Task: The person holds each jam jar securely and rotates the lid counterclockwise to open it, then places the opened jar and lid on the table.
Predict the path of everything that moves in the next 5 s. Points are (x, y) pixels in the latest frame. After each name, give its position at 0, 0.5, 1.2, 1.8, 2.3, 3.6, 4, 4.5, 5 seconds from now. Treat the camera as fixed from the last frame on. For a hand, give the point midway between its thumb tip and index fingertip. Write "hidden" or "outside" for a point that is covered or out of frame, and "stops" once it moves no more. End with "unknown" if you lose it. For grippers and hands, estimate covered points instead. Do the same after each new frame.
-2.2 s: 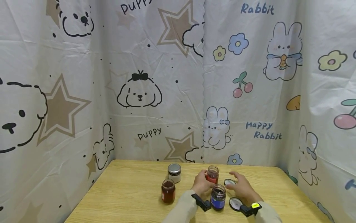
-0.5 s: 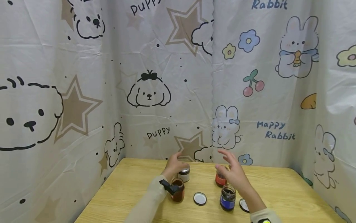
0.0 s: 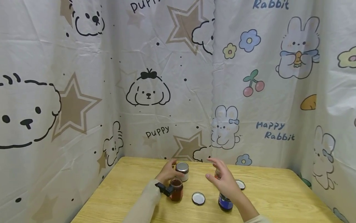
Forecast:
dark jam jar with white label: (182, 174) (182, 174) (181, 175) (181, 175) (181, 174) (180, 172) (180, 169) (180, 165) (179, 159)
silver metal jar lid: (182, 167) (182, 167) (181, 168) (181, 167) (181, 167) (180, 165) (180, 161) (181, 158) (180, 152)
left hand: (180, 165) (183, 171) (183, 171) (182, 171) (182, 171) (181, 168) (181, 165) (181, 161) (179, 155)
right hand: (204, 165) (202, 168) (205, 167) (204, 167) (204, 167) (205, 167) (207, 165) (208, 165) (201, 173)

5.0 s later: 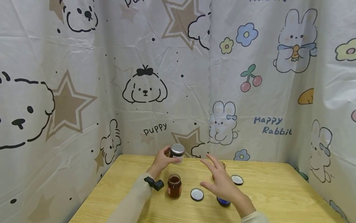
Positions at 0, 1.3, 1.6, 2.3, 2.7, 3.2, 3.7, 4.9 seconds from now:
dark jam jar with white label: (177, 155) (183, 169) (185, 169) (190, 173) (190, 173) (189, 173) (188, 173) (187, 171)
silver metal jar lid: (177, 149) (192, 166) (194, 168) (200, 172) (200, 172) (200, 173) (198, 173) (197, 170)
left hand: (177, 151) (188, 166) (191, 168) (195, 171) (194, 171) (194, 172) (193, 171) (192, 169)

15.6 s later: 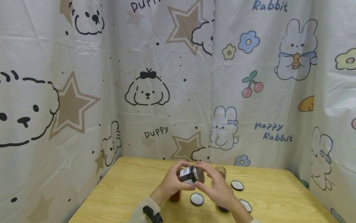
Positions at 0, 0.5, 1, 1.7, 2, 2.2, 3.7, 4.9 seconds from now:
silver metal jar lid: (199, 175) (199, 175) (198, 176) (200, 175) (201, 173) (203, 171) (207, 165) (205, 169)
left hand: (193, 173) (193, 173) (193, 173) (193, 173) (192, 173) (192, 173) (187, 167) (190, 166)
right hand: (194, 171) (194, 172) (194, 175) (196, 172) (198, 170) (199, 168) (209, 164) (204, 165)

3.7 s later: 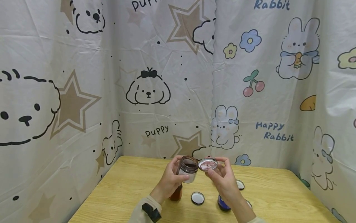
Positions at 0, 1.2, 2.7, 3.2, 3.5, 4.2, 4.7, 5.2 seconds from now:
dark jam jar with white label: (187, 170) (187, 170) (176, 160) (176, 168) (176, 170) stops
silver metal jar lid: (208, 164) (206, 168) (195, 160) (195, 170) (195, 174) (197, 177) stops
left hand: (188, 166) (190, 165) (178, 156) (178, 164) (179, 167) stops
right hand: (210, 163) (205, 164) (193, 156) (194, 165) (194, 168) (197, 172) stops

